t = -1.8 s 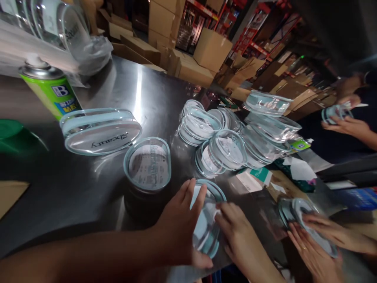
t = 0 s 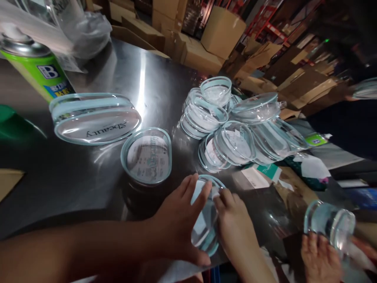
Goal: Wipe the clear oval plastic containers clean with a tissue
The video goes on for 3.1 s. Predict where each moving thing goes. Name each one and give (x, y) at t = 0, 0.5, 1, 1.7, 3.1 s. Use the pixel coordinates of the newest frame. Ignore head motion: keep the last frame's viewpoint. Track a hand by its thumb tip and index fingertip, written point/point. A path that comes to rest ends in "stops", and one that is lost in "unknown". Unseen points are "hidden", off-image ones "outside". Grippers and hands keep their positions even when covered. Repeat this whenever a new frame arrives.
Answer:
clear oval container with beauty logo: (206, 215) (208, 215) (208, 220) (205, 217) (209, 226)
white tissue: (215, 211) (216, 211) (213, 222) (213, 194) (215, 201)
left hand: (206, 267)/(208, 185) (209, 269)/(208, 186) (209, 274)/(207, 187) (208, 277)/(207, 188) (202, 281)/(210, 189)
right hand: (218, 215)/(210, 212) (220, 218)/(210, 214) (218, 220)/(208, 216) (219, 223)/(210, 220) (228, 220)/(211, 216)

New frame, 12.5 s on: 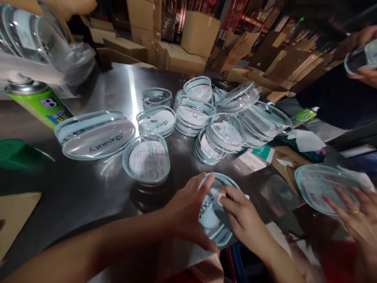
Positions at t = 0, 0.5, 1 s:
clear oval container with beauty logo: (216, 209) (221, 211) (219, 201)
white tissue: (222, 197) (238, 200) hidden
left hand: (219, 252)/(215, 175) (218, 257)/(215, 176) (214, 244)/(210, 171)
right hand: (236, 204)/(226, 207) (236, 210)/(230, 217) unknown

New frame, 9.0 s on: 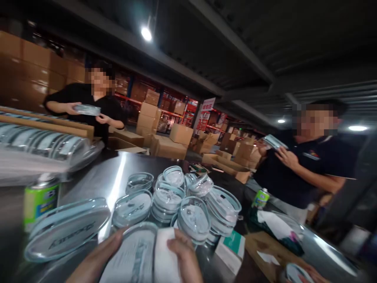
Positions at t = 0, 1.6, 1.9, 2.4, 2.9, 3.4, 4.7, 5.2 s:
white tissue: hidden (142, 221) (137, 228) (133, 227) (142, 217) (126, 233) (144, 208) (146, 230)

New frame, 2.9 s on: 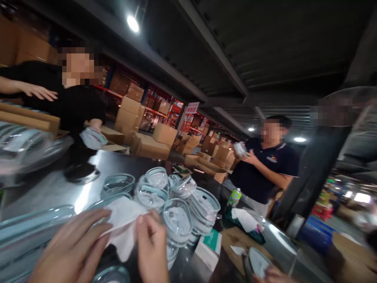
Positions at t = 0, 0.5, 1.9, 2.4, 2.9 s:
white tissue: (125, 224) (107, 246) (128, 214) (129, 238) (123, 227)
left hand: (109, 235)/(113, 226) (98, 203)/(97, 213) (109, 230)/(118, 200) (104, 202)/(101, 196) (100, 219)/(108, 197)
right hand: (141, 214)/(133, 233) (130, 228)/(138, 237) unknown

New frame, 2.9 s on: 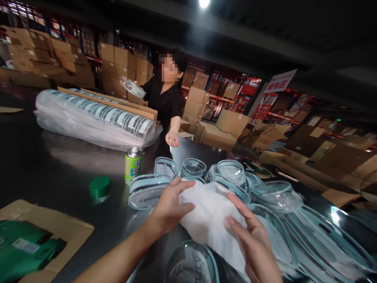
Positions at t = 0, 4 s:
clear oval container with printed paper insert: (191, 266) (243, 267)
left hand: (193, 202)/(197, 184) (203, 211)/(209, 196)

